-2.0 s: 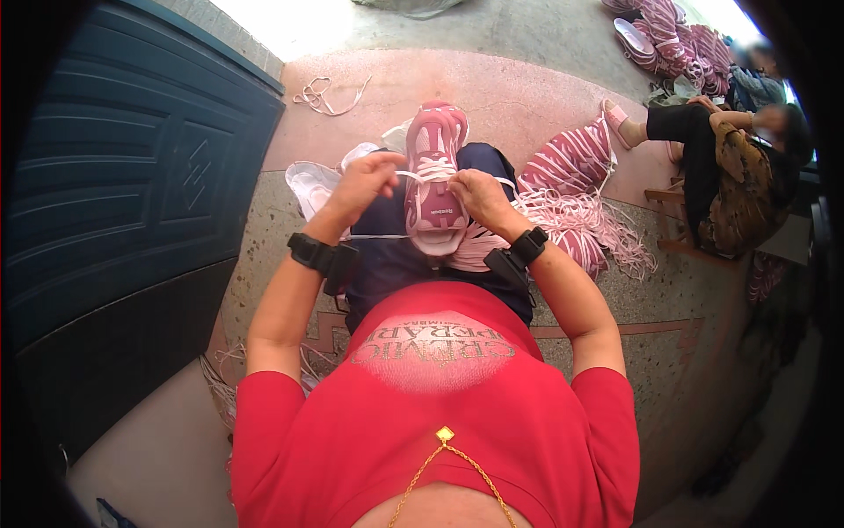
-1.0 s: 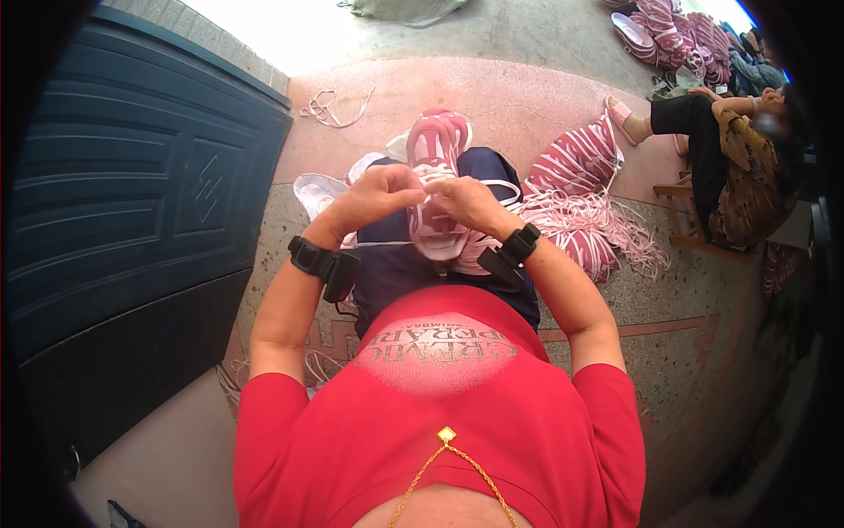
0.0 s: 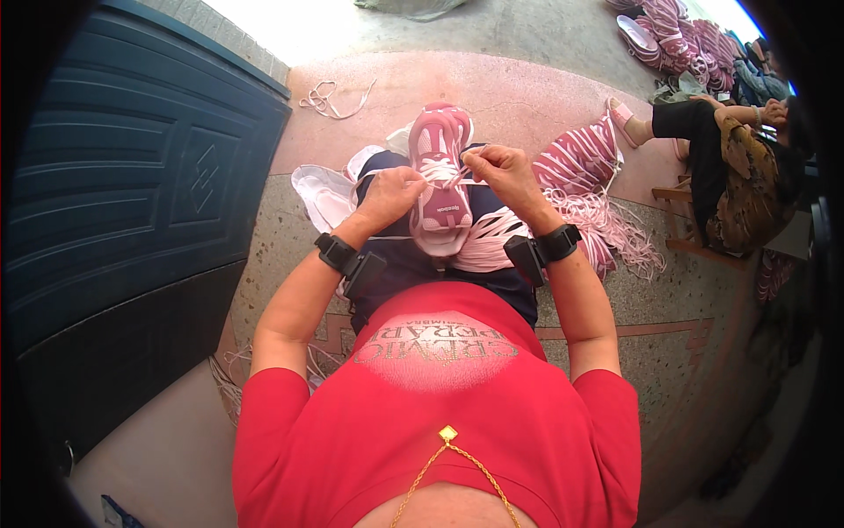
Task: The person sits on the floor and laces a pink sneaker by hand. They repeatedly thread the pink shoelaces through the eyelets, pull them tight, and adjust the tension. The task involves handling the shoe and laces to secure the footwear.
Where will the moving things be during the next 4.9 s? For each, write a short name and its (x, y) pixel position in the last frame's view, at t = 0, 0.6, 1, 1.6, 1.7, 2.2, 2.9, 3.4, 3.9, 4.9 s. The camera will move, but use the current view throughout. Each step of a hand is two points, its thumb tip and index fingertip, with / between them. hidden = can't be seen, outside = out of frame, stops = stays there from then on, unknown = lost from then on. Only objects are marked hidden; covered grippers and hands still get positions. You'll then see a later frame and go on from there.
pale pink shoelace: (439, 172) (429, 170) (435, 170) (443, 181) (442, 180) (431, 176) (456, 186) (441, 167) (436, 176) (439, 175)
left hand: (425, 184)/(418, 185) (443, 190)/(437, 196) (441, 183)/(431, 193) (184, 189)/(189, 188) (196, 180)/(201, 178) (401, 167)/(400, 158) (444, 176)/(443, 171) (444, 187)/(447, 181) (329, 145)/(336, 146) (413, 201)/(410, 203)
right hand: (466, 158)/(463, 162) (433, 131)/(434, 123) (451, 196)/(456, 189) (696, 232)/(692, 235) (673, 208)/(662, 209) (453, 185)/(444, 174) (469, 167)/(469, 155) (449, 178)/(438, 172) (457, 174)/(454, 165) (466, 177)/(477, 176)

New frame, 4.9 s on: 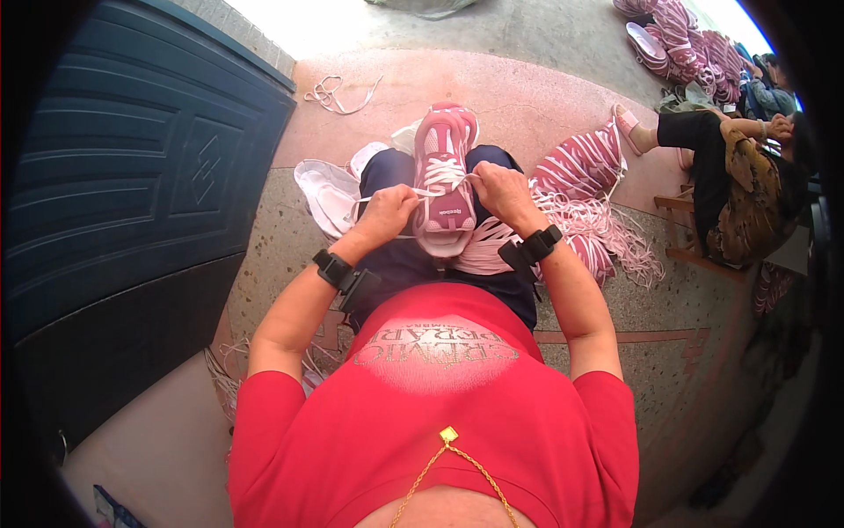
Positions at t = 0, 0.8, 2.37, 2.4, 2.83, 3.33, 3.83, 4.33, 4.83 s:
pale pink shoelace: (444, 176) (445, 174) (476, 183) (472, 181) (445, 177) stops
left hand: (418, 201)/(414, 202) (426, 200)/(417, 195) (445, 163)/(451, 154) (437, 167)/(444, 159) (406, 191)/(405, 190) (408, 184)/(402, 182) (383, 105)/(397, 117) (369, 158)/(374, 166) (408, 200)/(404, 201)
right hand: (472, 179)/(482, 178) (469, 190)/(471, 190) (803, 181)/(800, 171) (767, 149)/(759, 139) (437, 208)/(441, 207) (502, 126)/(518, 148) (687, 61)/(673, 62) (485, 199)/(485, 202) (474, 201)/(473, 197)

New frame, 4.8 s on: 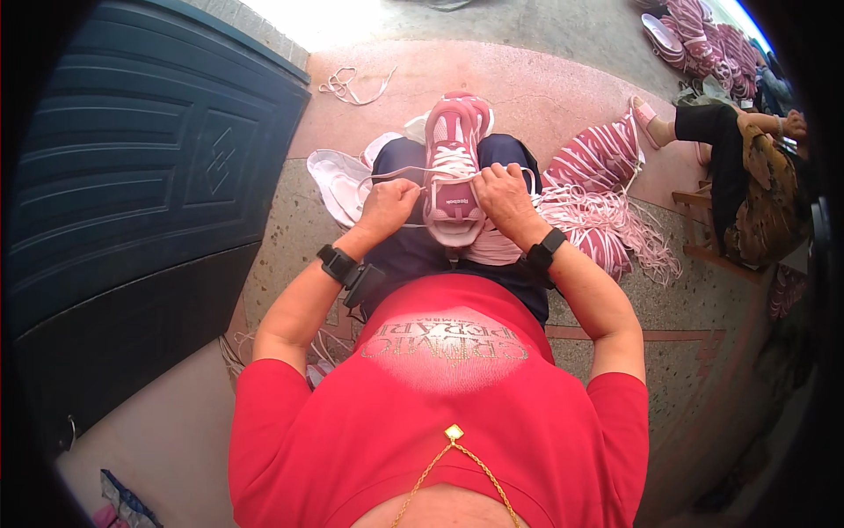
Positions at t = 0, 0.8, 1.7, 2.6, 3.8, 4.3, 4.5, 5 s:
pale pink shoelace: (452, 165) (456, 165) (483, 183) (444, 167) (455, 171) (455, 170) (455, 170) (454, 163)
left hand: (418, 189)/(415, 190) (434, 194)/(429, 193) (465, 171)/(461, 163) (420, 172)/(428, 162) (421, 198)/(416, 199) (436, 204)/(421, 200) (427, 204)/(423, 202) (447, 128)/(449, 127)
right hand: (485, 190)/(484, 186) (486, 187)/(489, 184) (665, 114)/(645, 99) (535, 161)/(538, 174) (491, 191)/(491, 191) (486, 196)/(490, 193) (485, 194)/(487, 189) (462, 141)/(466, 134)

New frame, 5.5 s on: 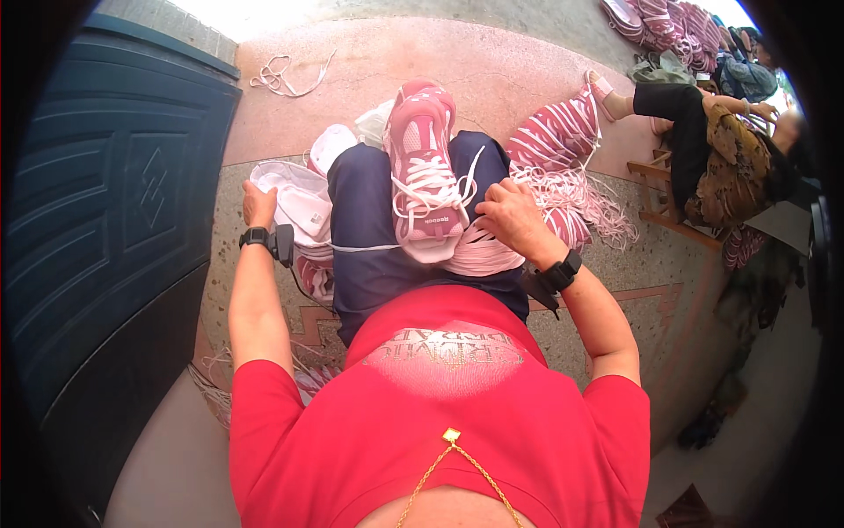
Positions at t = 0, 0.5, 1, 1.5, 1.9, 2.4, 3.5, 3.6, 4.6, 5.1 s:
pink sneaker with white lining: (291, 198) (243, 191) (376, 177) (400, 221) (419, 223) (436, 202) (438, 203) (436, 201) (433, 186) (426, 182)
pale pink shoelace: hidden (583, 179) (363, 279) (460, 227) (534, 190) (492, 228) (435, 184) (434, 186) (412, 196) (432, 207)
left hand: (271, 185)/(251, 182) (196, 185)/(180, 165) (329, 157)/(307, 89) (296, 219)/(291, 203) (406, 275)/(420, 249) (429, 257)/(448, 241) (426, 189)/(437, 181) (430, 192)/(438, 184) (425, 213)/(420, 203) (446, 246)/(441, 241)
right hand: (484, 221)/(483, 218) (666, 149)/(668, 153) (346, 180)/(367, 184) (442, 193)/(436, 209) (640, 144)/(630, 125) (464, 223)/(476, 215) (440, 248)/(425, 243) (442, 232)/(425, 230) (589, 124)/(587, 117) (441, 160)/(444, 162)

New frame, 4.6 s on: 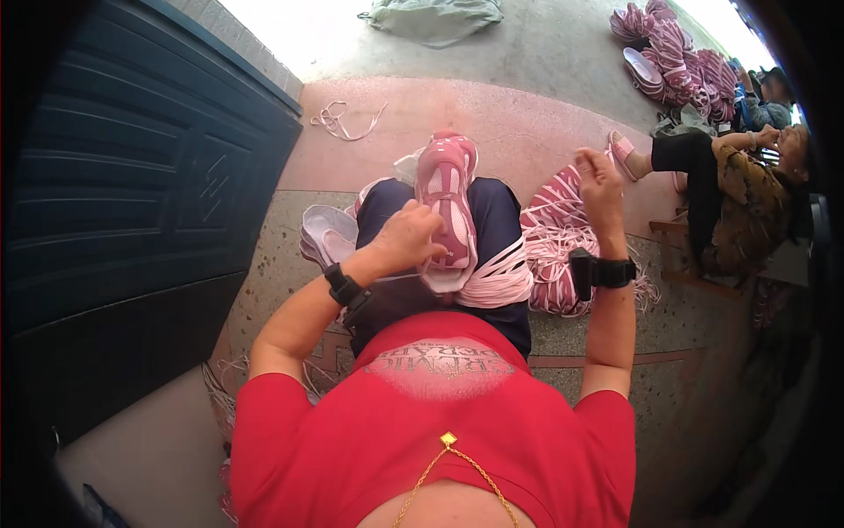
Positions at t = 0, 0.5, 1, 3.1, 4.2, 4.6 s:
pale pink shoelace: (429, 222) (446, 235) (442, 196) (458, 211) (461, 195) (455, 195)
left hand: (439, 237)/(435, 228) (455, 269)/(451, 265) (432, 198)/(439, 185) (202, 118)/(195, 106) (449, 188)/(451, 194) (447, 193)/(450, 198)
right hand: (576, 161)/(577, 157) (457, 197)/(461, 200) (447, 202)/(449, 204) (809, 236)/(803, 224) (468, 204)/(468, 206) (464, 200)/(465, 202)

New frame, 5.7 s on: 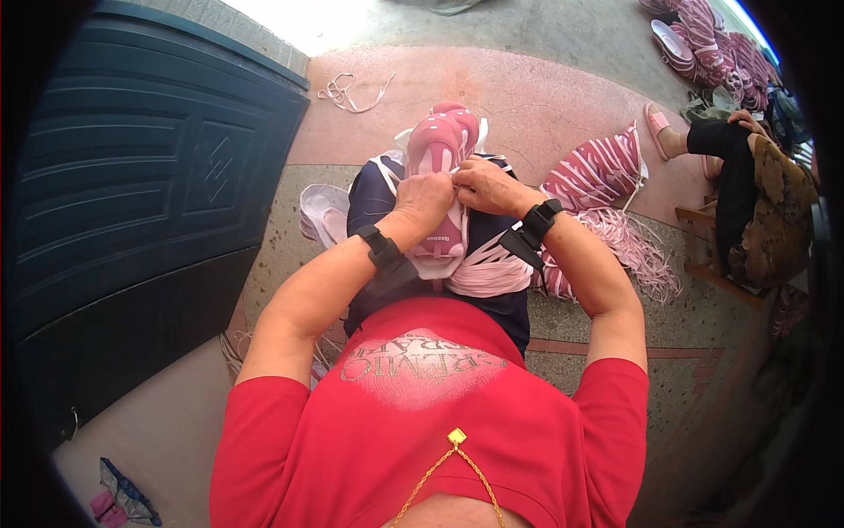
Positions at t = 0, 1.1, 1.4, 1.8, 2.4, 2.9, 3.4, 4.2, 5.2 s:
pale pink shoelace: (452, 173) (448, 185) (426, 183) (427, 184) (422, 163) (430, 173) (448, 168) (454, 193) (446, 193)
left hand: (452, 190)/(439, 189) (410, 197)/(410, 203) (402, 197)/(404, 203) (412, 188)/(414, 190) (414, 178)/(408, 179) (421, 192)/(414, 181) (411, 192)/(412, 185) (452, 173)/(452, 169) (427, 182)/(424, 169)
right hand: (460, 192)/(460, 188) (612, 215)/(607, 219) (458, 159)/(460, 165) (437, 178)/(444, 170) (434, 170)/(447, 172) (441, 176)/(445, 182) (427, 193)/(432, 192) (485, 165)/(468, 183) (480, 185)/(468, 186)

